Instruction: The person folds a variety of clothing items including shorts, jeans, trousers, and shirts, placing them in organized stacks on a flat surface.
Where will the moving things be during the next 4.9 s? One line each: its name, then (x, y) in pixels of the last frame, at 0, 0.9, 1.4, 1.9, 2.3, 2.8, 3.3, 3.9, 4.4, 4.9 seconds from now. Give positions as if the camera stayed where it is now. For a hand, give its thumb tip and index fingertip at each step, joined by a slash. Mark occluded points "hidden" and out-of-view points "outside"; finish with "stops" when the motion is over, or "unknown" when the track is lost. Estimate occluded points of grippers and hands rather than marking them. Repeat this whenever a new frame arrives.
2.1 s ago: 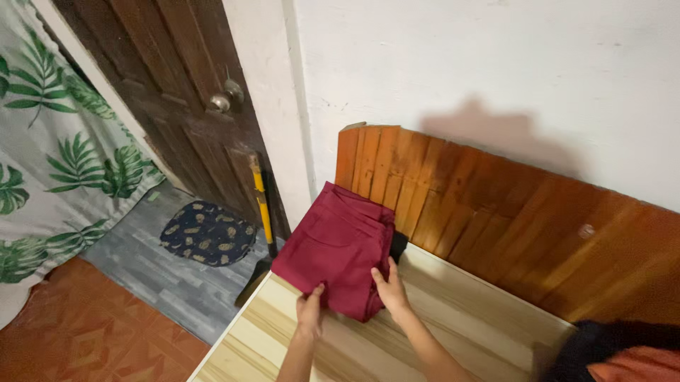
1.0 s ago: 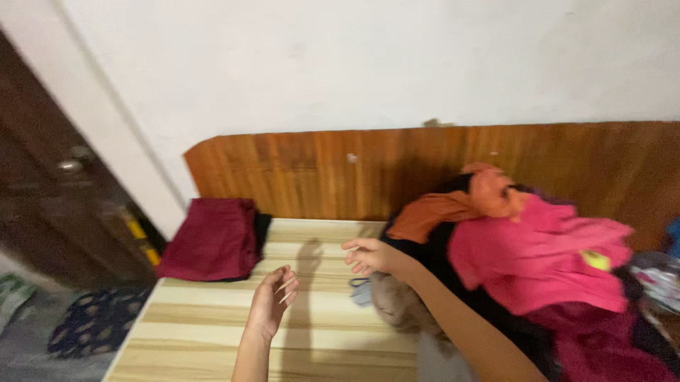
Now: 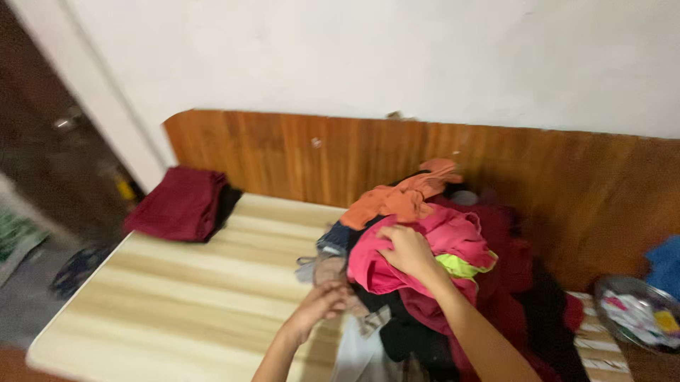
pink shorts with neon stripes: (420, 253) (288, 303) (290, 305) (280, 305) (294, 318) (313, 322) (263, 313) (263, 296) (269, 261) (257, 230)
left hand: (342, 293)/(345, 286) (201, 305)/(216, 296) (251, 330)/(256, 322) (293, 330)/(290, 320) (264, 291)/(273, 287) (296, 308)/(293, 288) (241, 293)/(267, 275) (217, 270)/(248, 250) (240, 294)/(252, 302) (250, 270)/(271, 270)
right hand: (380, 248)/(381, 238) (340, 240)/(334, 235) (328, 343)/(320, 312) (313, 328)/(303, 313) (348, 292)/(339, 279) (321, 289)/(311, 283) (322, 247)/(319, 249) (284, 273)/(263, 284) (278, 202)/(271, 201) (261, 248)/(262, 196)

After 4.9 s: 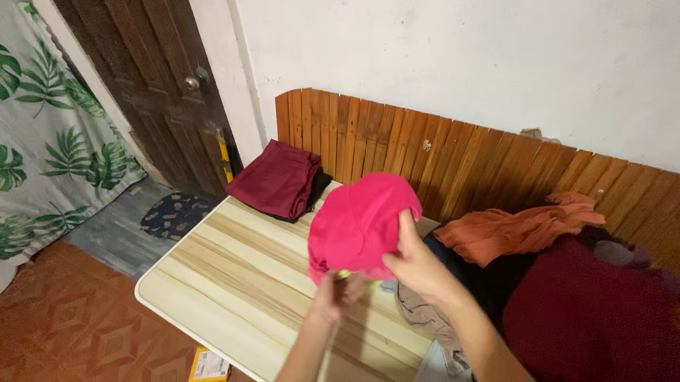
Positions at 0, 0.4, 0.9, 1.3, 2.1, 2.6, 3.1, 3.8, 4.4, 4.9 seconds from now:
pink shorts with neon stripes: (361, 228) (361, 269) (291, 281) (368, 290) (383, 254) (361, 290) (360, 265) (331, 193) (304, 266) (293, 221)
left hand: (335, 262)/(354, 267) (260, 261)/(266, 251) (270, 227)/(303, 231) (378, 244)/(410, 257) (328, 222)/(350, 223) (378, 263)/(371, 242) (275, 261)/(268, 253) (271, 157)/(250, 154) (234, 201)/(238, 190) (216, 232)/(223, 235)
right hand: (381, 258)/(392, 200) (486, 233)/(466, 238) (428, 270)/(414, 263) (370, 261)/(359, 258) (445, 244)/(460, 225) (372, 250)/(375, 208) (430, 205)/(427, 202) (401, 183)/(402, 170) (385, 200)/(388, 208) (360, 250)/(361, 247)

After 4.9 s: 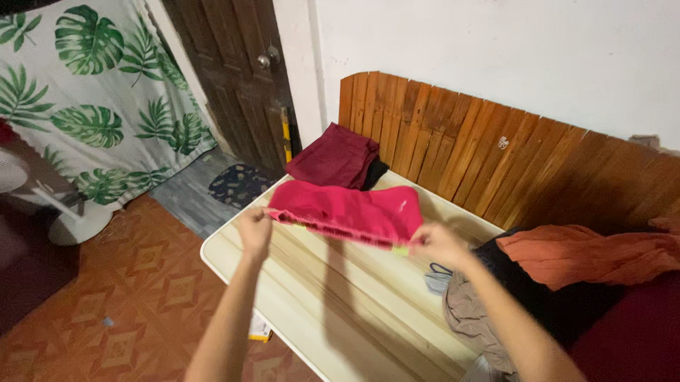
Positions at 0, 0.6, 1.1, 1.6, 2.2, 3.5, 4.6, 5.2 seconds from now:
pink shorts with neon stripes: (345, 212) (353, 282) (350, 299) (393, 289) (397, 287) (395, 312) (389, 323) (389, 306)
left hand: (269, 214)/(275, 218) (293, 316)/(293, 321) (287, 309)/(288, 302) (431, 329)/(416, 296) (368, 362)/(377, 330) (366, 241)/(366, 228) (359, 300)/(352, 299) (365, 295)/(345, 289)
right hand: (412, 252)/(412, 248) (410, 350)/(413, 342) (428, 346)/(431, 327) (431, 345)/(429, 337) (409, 353)/(404, 340) (422, 249)/(422, 229) (408, 302)/(412, 295) (384, 320)/(384, 296)

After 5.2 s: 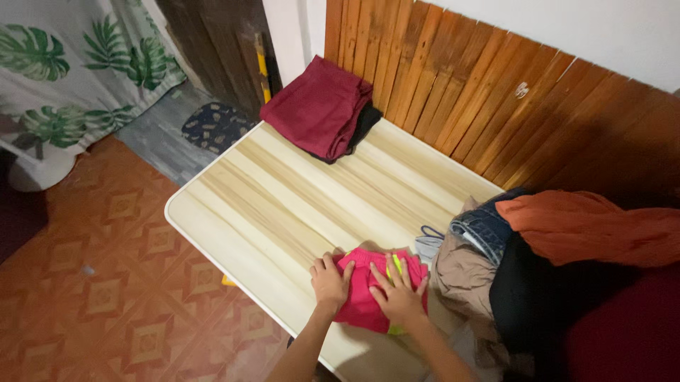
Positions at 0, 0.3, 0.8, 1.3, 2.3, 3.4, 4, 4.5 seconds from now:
pink shorts with neon stripes: (378, 289) (375, 286) (312, 235) (271, 204) (268, 160) stops
blue denim shorts: (484, 226) (484, 226) (484, 226) (484, 226) (484, 226) (480, 223) (472, 223) (497, 207)
left hand: (353, 263)/(331, 256) (348, 265)/(348, 267) (278, 221)/(267, 221) (291, 223)/(275, 206) (289, 192)/(270, 173) (409, 261)/(412, 260) (369, 250)/(371, 249) (362, 248)/(361, 249)
right hand: (371, 290)/(372, 265) (373, 284)/(368, 262) (356, 275)/(338, 252) (302, 246)/(292, 230) (365, 227)/(358, 217) (468, 247)/(466, 229) (478, 246)/(484, 222) (512, 211)/(526, 190)

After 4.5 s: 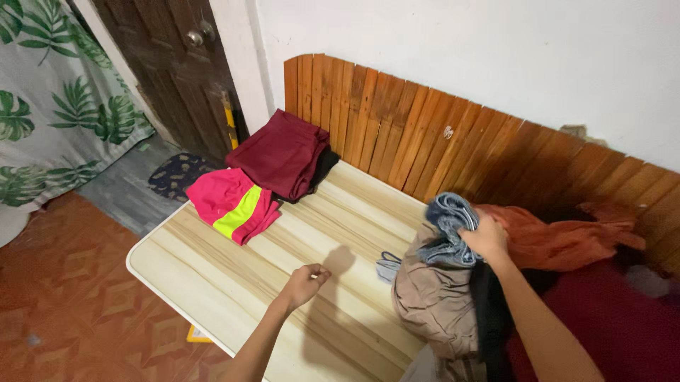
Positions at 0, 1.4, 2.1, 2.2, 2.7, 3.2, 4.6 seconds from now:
blue denim shorts: (450, 229) (315, 253) (318, 272) (302, 273) (302, 303) (299, 296) (287, 146)
left hand: (326, 275)/(326, 277) (300, 271)/(312, 258) (260, 293)/(272, 287) (249, 304)/(250, 282) (269, 312)/(257, 312) (272, 305)/(254, 296) (257, 187)/(254, 180)
right hand: (459, 230)/(470, 211) (345, 255)/(327, 250) (364, 287)/(358, 266) (357, 293)/(359, 270) (352, 308)/(358, 303) (345, 315)/(351, 306) (312, 181)/(323, 182)

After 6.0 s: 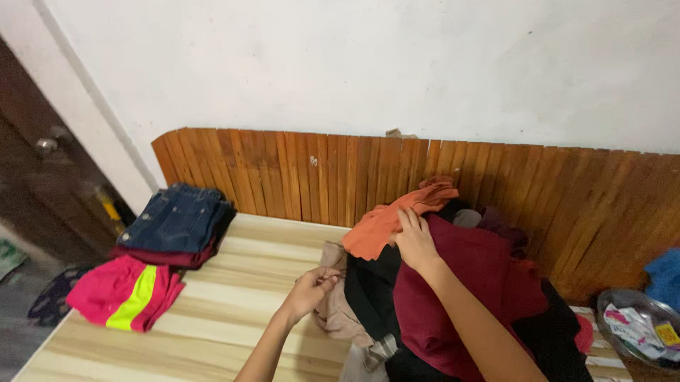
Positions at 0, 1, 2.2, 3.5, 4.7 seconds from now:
orange garment: (395, 220) (354, 238) stops
long maroon trousers: (457, 292) (457, 292) (275, 324) (140, 257) (52, 196)
left hand: (334, 282)/(339, 276) (285, 319)/(292, 315) (235, 316)/(244, 293) (81, 285)/(37, 274) (92, 326)/(76, 330)
right hand: (403, 240)/(391, 230) (379, 278)/(372, 256) (237, 293)/(224, 270) (51, 106)/(48, 100) outside

